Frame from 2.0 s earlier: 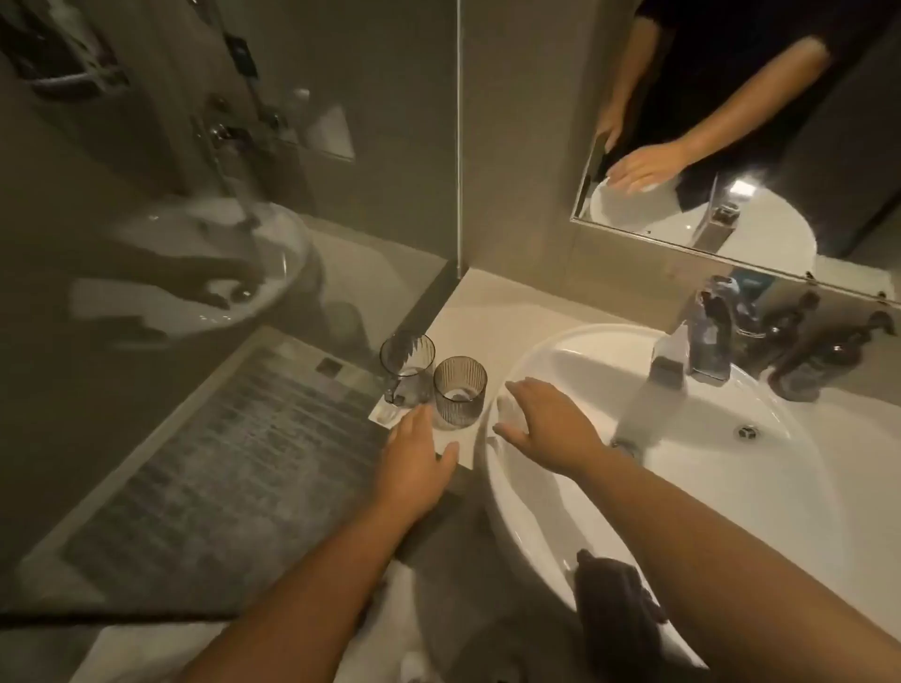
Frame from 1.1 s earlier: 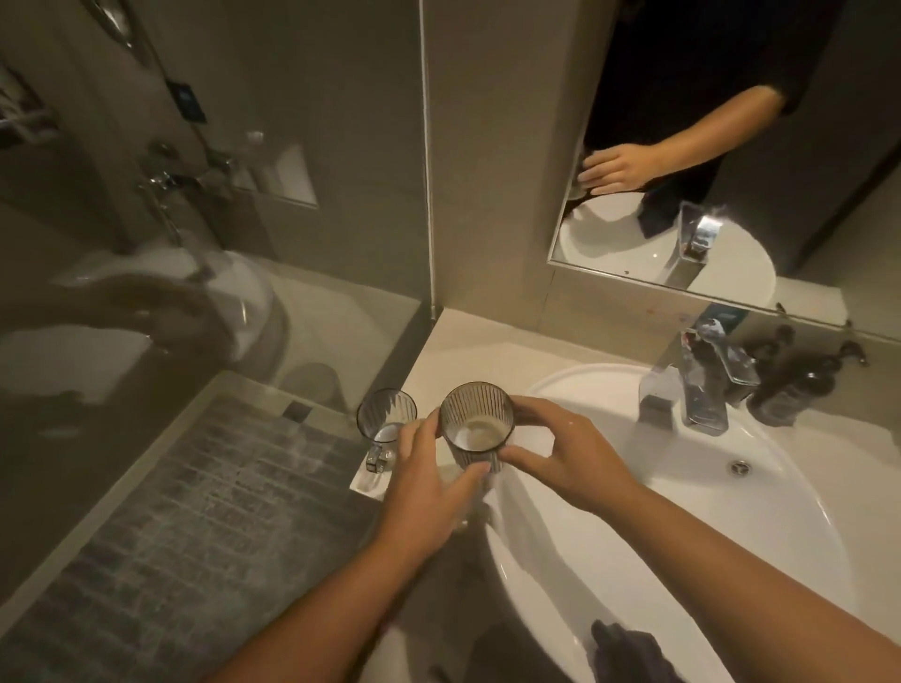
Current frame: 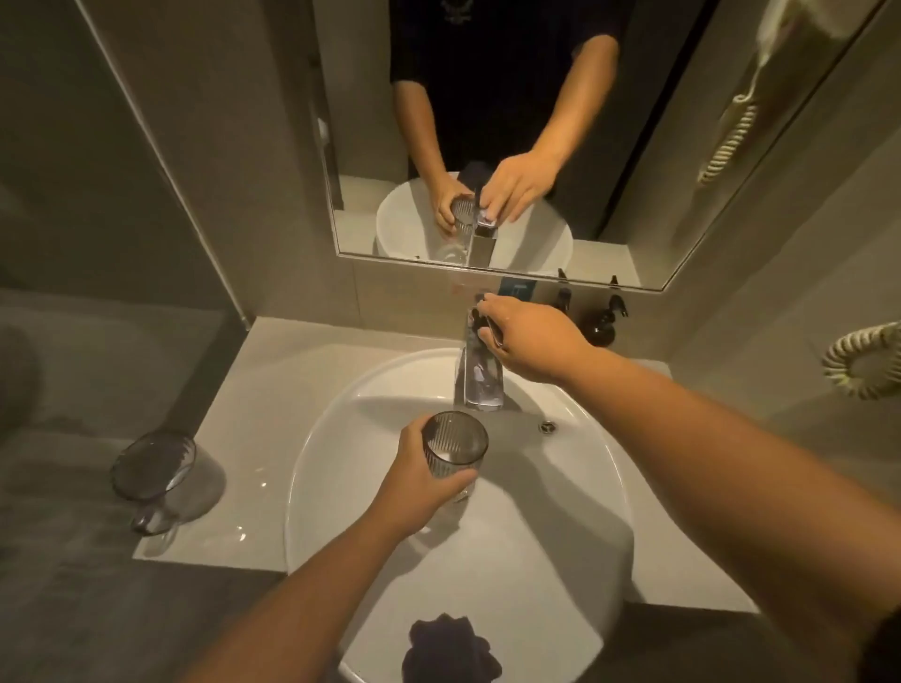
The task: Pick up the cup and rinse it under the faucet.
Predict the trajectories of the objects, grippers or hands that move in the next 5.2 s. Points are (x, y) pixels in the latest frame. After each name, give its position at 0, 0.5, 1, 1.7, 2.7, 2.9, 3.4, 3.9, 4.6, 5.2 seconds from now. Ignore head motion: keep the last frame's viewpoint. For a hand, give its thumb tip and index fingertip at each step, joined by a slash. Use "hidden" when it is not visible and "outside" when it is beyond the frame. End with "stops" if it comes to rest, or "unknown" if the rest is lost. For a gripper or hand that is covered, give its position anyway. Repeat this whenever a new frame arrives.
small ribbed smoky tumbler: (455, 449) (474, 451) (485, 462) (478, 460) (466, 457) (469, 464) (462, 438) (445, 460) (425, 477) (297, 472)
left hand: (474, 476)/(436, 418) (494, 480)/(458, 414) (504, 486)/(466, 426) (469, 425)/(485, 436) (430, 419)/(476, 433) (435, 429)/(465, 447) (427, 399)/(465, 422) (468, 488)/(427, 421) (403, 506)/(431, 443) (317, 496)/(280, 429)
right hand: (479, 327)/(483, 317) (483, 312)/(486, 315) (489, 315)/(483, 309) (489, 319)/(478, 294) (490, 427)/(475, 431) (477, 439)/(463, 437) (515, 405)/(502, 416) (512, 365)/(492, 314) (511, 384)/(500, 333) (312, 500)/(319, 428)

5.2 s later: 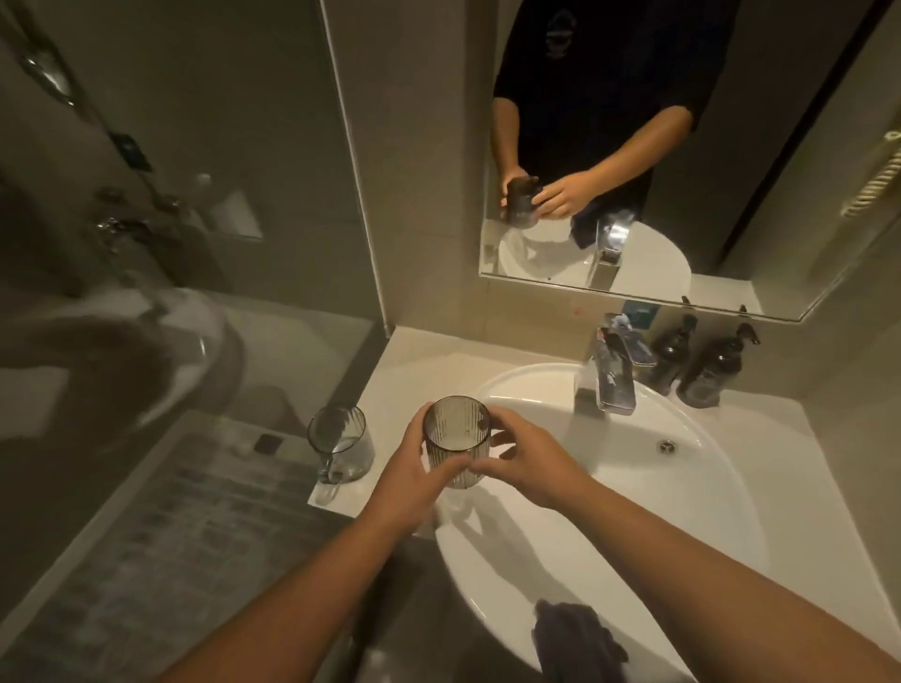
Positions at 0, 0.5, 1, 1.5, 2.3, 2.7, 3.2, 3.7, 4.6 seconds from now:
small ribbed smoky tumbler: (458, 439) (416, 401) (415, 409) (409, 417) stops
clear mug with handle: (341, 442) (341, 442) (341, 442) (341, 442) (337, 439) (399, 423) (568, 464) (600, 456) (601, 455)
chrome faucet lever: (632, 341) (632, 341) (632, 341) (632, 341) (632, 341) (632, 341) (616, 333) (615, 329) (613, 325)
left hand: (475, 458)/(443, 404) (431, 419)/(399, 391) (430, 420)/(394, 402) (344, 498)/(338, 504) (315, 459)/(325, 478) (370, 448)/(376, 472) (540, 473)/(547, 497) (574, 464)/(580, 487) (576, 456)/(581, 480)
right hand: (467, 464)/(472, 408) (430, 418)/(423, 381) (432, 419)/(431, 401) (406, 447)/(402, 440) (373, 468)/(375, 452) (515, 389)/(502, 378) (620, 374)/(609, 331) (623, 332)/(604, 321) (622, 327)/(600, 310)

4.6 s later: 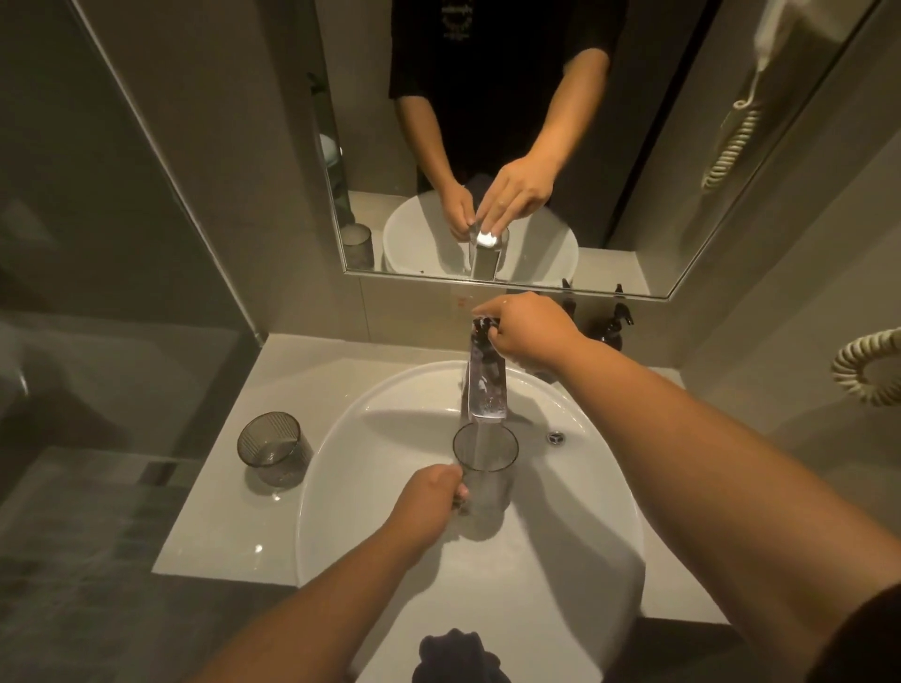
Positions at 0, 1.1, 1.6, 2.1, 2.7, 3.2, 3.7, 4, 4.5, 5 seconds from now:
clear mug with handle: (486, 465) (481, 477) (479, 476) (479, 477) (479, 467) (464, 454) (462, 494) (444, 492) (347, 480) (425, 498)
chrome faucet lever: (487, 323) (502, 321) (502, 321) (502, 321) (502, 321) (502, 321) (502, 321) (495, 322) (501, 342) (501, 342)
left hand: (458, 470)/(464, 498) (444, 459)/(431, 468) (451, 436)/(471, 451) (454, 439)/(488, 458) (449, 421)/(486, 447) (428, 418)/(465, 431) (484, 512)/(458, 467) (462, 523)/(439, 446) (386, 508)/(414, 461) (451, 539)/(398, 447)
right hand: (493, 326)/(472, 307) (527, 440)/(518, 445) (486, 440)/(488, 448) (495, 459)/(494, 432) (504, 442)/(483, 435) (509, 435)/(491, 430) (548, 406)/(553, 373) (534, 372)/(503, 323) (534, 450)/(531, 390) (482, 506)/(465, 515)

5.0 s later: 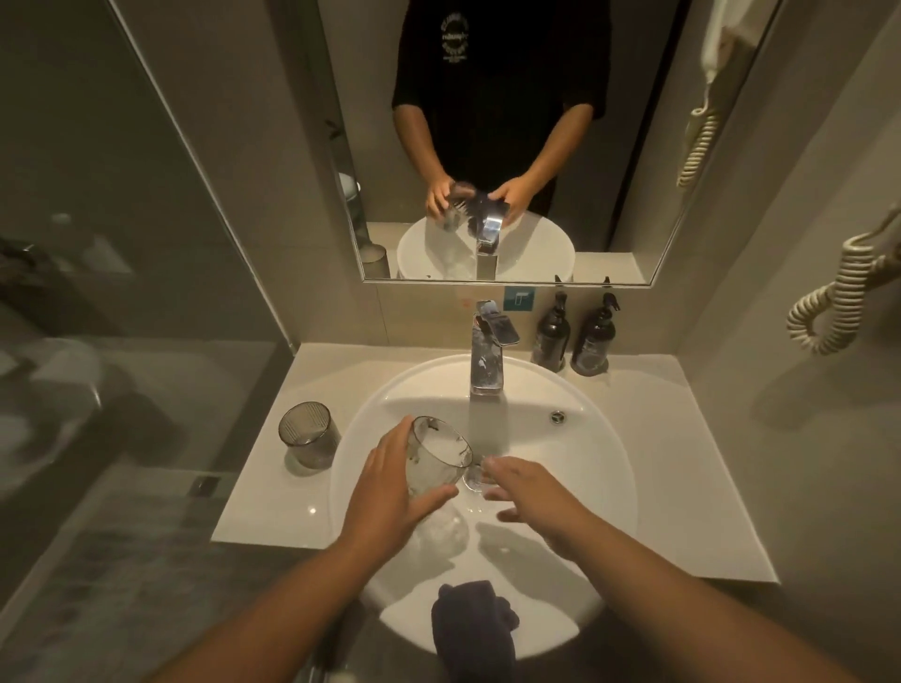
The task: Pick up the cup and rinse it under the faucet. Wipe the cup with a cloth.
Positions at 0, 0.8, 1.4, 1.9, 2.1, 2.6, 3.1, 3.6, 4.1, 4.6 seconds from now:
clear mug with handle: (435, 456) (323, 508) (265, 497) (272, 494) (272, 494) (272, 494) (272, 494) (272, 494) (270, 490) (308, 475)
dark purple cloth: (473, 629) (473, 629) (473, 629) (473, 629) (474, 631) (478, 626) (457, 620) (350, 471) (321, 448) (338, 485)
left hand: (458, 487)/(412, 415) (279, 506)/(286, 510) (228, 517)/(233, 530) (218, 549)/(225, 550) (329, 619)/(339, 612) (454, 678)/(465, 613) (397, 660)/(409, 610) (236, 511)/(233, 492) (238, 507)/(242, 520) (291, 505)/(291, 513)
right hand: (483, 459)/(471, 471) (321, 459)/(307, 455) (410, 476)/(392, 479) (465, 587)/(464, 573) outside/(482, 641) outside/(485, 666) (460, 672)/(464, 644) (336, 483)/(329, 455) (303, 464)/(295, 443) (320, 496)/(309, 491)

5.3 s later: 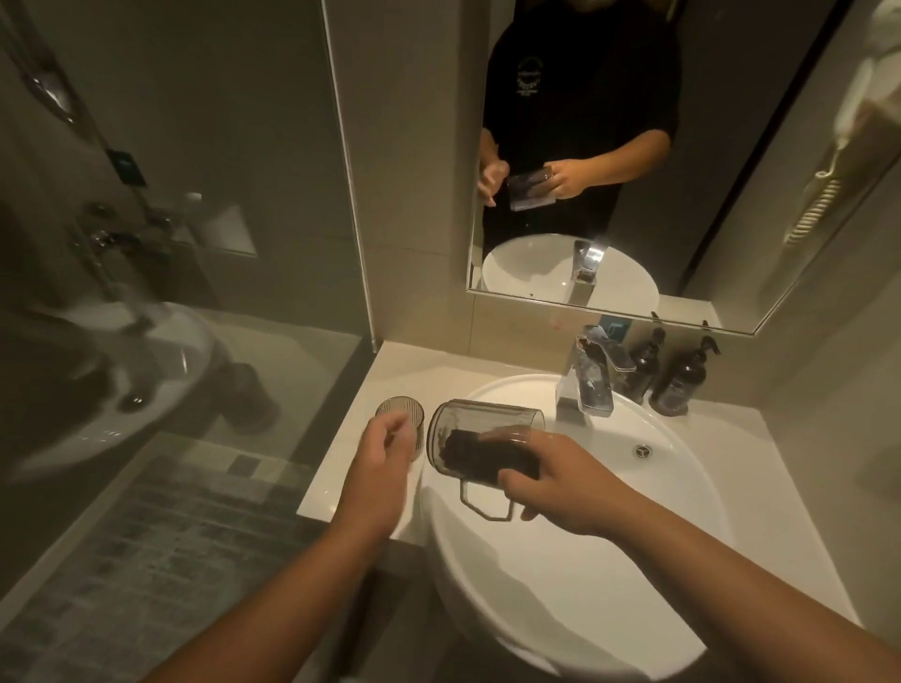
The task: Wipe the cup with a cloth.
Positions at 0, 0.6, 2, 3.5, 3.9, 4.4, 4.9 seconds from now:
clear mug with handle: (484, 444) (482, 444) (510, 390) (530, 384) (525, 383) (535, 372) (529, 368)
dark purple cloth: (486, 458) (479, 458) (506, 405) (524, 391) (528, 402) (534, 382) (528, 377)
left hand: (415, 422)/(427, 418) (446, 382)/(470, 385) (475, 346)/(498, 346) (479, 305)/(526, 333) (483, 328)/(509, 321) (495, 309)/(518, 313) (492, 297)/(527, 324)
right hand: (502, 472)/(475, 443) (468, 488)/(448, 447) (500, 428)/(481, 388) (526, 407)/(489, 367) (511, 394)/(494, 357) (523, 402)/(509, 352) (526, 396)/(506, 351)

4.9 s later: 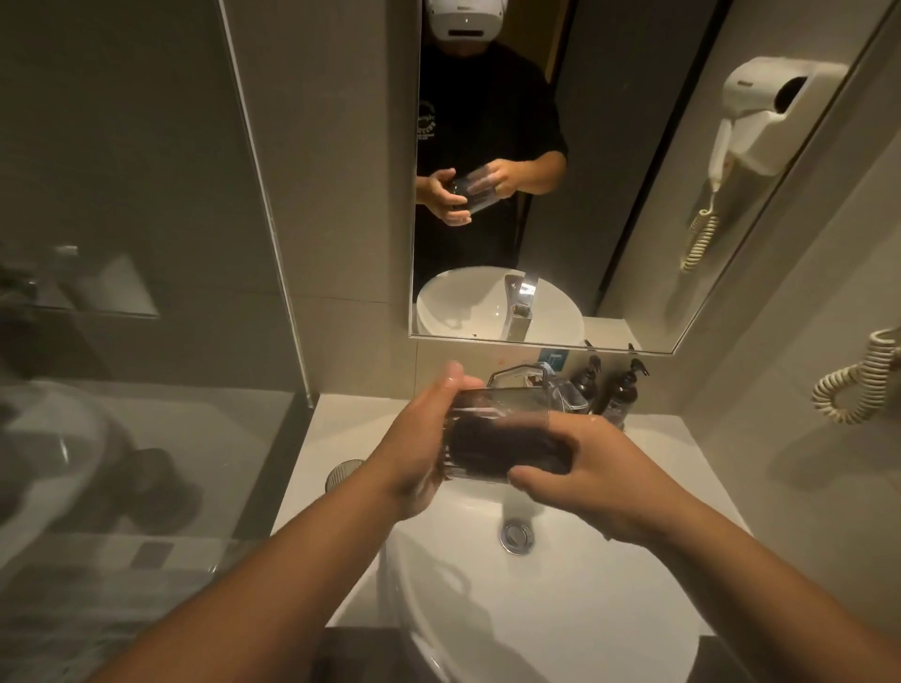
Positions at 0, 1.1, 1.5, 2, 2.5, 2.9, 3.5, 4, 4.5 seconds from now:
clear mug with handle: (504, 434) (480, 395) (490, 392) (477, 395) (450, 415) (471, 403) (501, 381) (514, 384) (514, 398)
dark purple cloth: (507, 446) (548, 408) (560, 430) (497, 365) (464, 380) (520, 383) (558, 378) (578, 381) (565, 371)
left hand: (459, 364)/(495, 388) (473, 406)/(441, 395) (434, 372)/(459, 365) (443, 384)/(461, 349) (428, 366)/(467, 365) (444, 367)/(486, 360) (444, 337)/(490, 340) (467, 334)/(514, 357) (471, 328)/(536, 349)
right hand: (510, 471)/(484, 425) (532, 449)/(540, 403) (546, 436)/(551, 370) (483, 434)/(479, 362) (467, 457)/(455, 398) (516, 402)/(506, 346) (557, 392)/(562, 337) (583, 388)/(593, 331) (560, 415)/(582, 345)

